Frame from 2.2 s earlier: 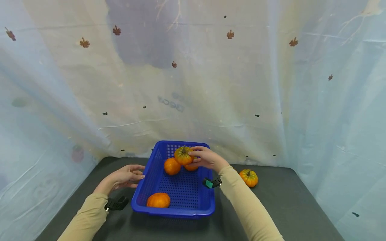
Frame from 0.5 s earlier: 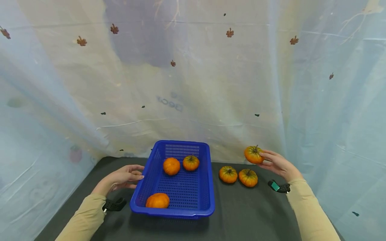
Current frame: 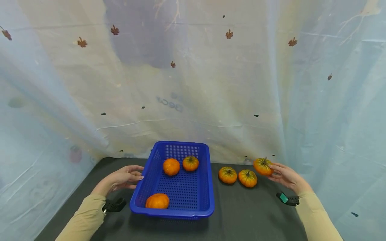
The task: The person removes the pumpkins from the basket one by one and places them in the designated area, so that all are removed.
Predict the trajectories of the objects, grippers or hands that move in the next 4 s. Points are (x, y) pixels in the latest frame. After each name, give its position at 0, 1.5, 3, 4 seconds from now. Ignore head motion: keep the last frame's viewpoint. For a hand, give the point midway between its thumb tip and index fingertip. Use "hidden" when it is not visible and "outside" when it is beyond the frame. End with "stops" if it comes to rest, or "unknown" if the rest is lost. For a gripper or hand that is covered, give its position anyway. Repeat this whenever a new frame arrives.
small orange pumpkin: (264, 167) (267, 181) stops
right hand: (270, 165) (272, 178) (252, 149) (202, 152)

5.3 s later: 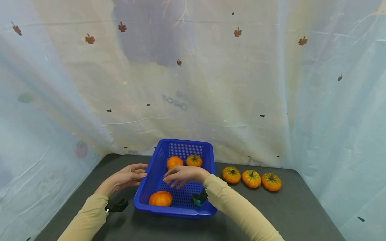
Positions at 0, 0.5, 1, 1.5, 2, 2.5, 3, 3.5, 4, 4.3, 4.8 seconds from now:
small orange pumpkin: (160, 199) (160, 199) (160, 199) (162, 200) (166, 199) (170, 198) (174, 198) (178, 190) (187, 179) (198, 173) (218, 171)
right hand: (161, 180) (156, 187) (152, 191) (152, 196) (158, 196) (164, 199) (170, 197) (175, 187) (187, 177) (200, 172) (220, 171)

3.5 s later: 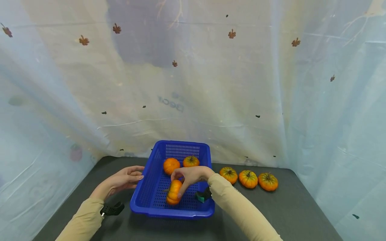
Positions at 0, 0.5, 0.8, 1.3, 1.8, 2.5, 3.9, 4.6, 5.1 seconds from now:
small orange pumpkin: (175, 192) (184, 180) (195, 175) (215, 172) (228, 179) (233, 191) stops
right hand: (172, 189) (184, 178) (196, 173) (216, 172) (229, 180) (234, 190) (232, 194) (232, 196) (235, 191)

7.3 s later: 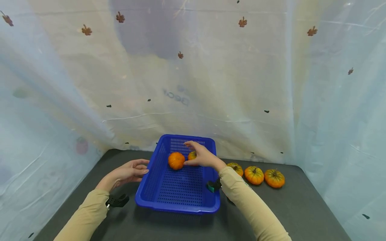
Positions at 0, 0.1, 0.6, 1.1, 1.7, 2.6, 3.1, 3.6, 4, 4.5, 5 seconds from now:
small orange pumpkin: (176, 161) (176, 161) (176, 161) (176, 161) (174, 164) (172, 171) (175, 170) (179, 166) (186, 159) (196, 156) (210, 157)
right hand: (181, 154) (179, 155) (173, 155) (172, 157) (167, 163) (165, 171) (168, 169) (173, 163) (180, 157) (192, 153) (207, 156)

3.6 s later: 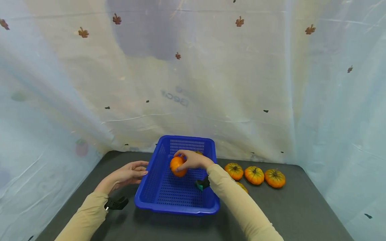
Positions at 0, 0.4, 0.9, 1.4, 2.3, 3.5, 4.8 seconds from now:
small orange pumpkin: (179, 167) (185, 161) (195, 157) (209, 158) (236, 171) (269, 197) (262, 198)
right hand: (172, 165) (179, 158) (191, 154) (206, 156) (234, 169) (269, 194) (263, 195)

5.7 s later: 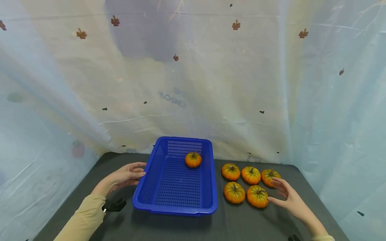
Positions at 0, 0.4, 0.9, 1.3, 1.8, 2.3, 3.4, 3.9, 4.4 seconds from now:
small orange pumpkin: (193, 159) (193, 159) (193, 159) (193, 159) (193, 159) (193, 159) (194, 159) (191, 163) (189, 166)
right hand: (268, 187) (258, 171) (230, 160) (213, 155) (201, 151) (190, 149) (190, 142) unknown

